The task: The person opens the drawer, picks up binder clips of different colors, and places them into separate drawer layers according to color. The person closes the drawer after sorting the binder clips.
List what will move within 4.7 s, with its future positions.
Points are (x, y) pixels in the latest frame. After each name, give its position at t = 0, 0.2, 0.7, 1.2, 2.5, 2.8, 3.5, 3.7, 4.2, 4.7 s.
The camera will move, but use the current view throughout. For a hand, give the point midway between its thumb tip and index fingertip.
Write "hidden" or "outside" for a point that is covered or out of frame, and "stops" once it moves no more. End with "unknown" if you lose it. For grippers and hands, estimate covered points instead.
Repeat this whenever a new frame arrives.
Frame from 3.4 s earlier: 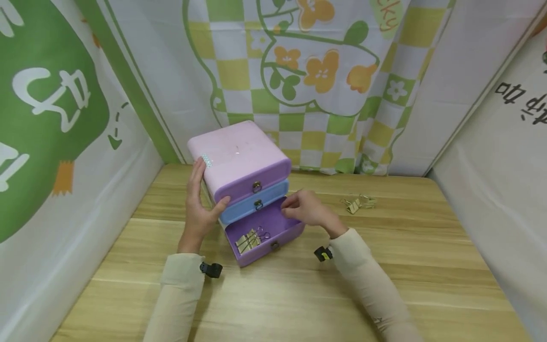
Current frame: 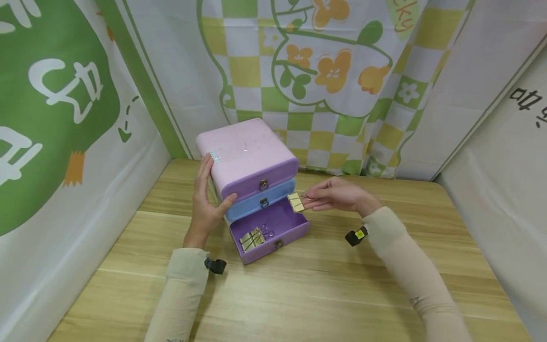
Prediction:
yellow binder clip: (297, 202) (284, 210) (273, 221) (269, 229) (263, 232) stops
yellow binder clip: (374, 205) (374, 205) (374, 205) (374, 205) hidden hidden hidden hidden hidden (320, 220)
right hand: (298, 196) (286, 202) (273, 212) (267, 221) (330, 203) unknown

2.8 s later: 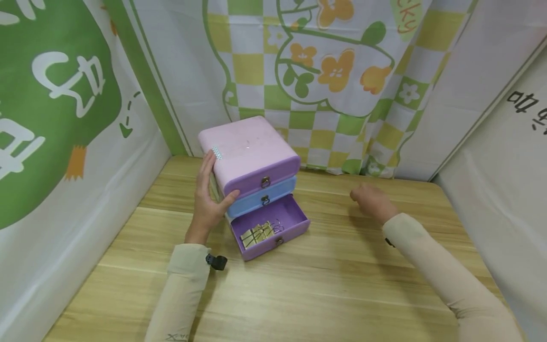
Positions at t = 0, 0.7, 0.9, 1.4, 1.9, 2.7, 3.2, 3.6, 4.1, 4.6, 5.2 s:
yellow binder clip: hidden hidden hidden hidden (321, 217) (291, 210) (279, 221) stops

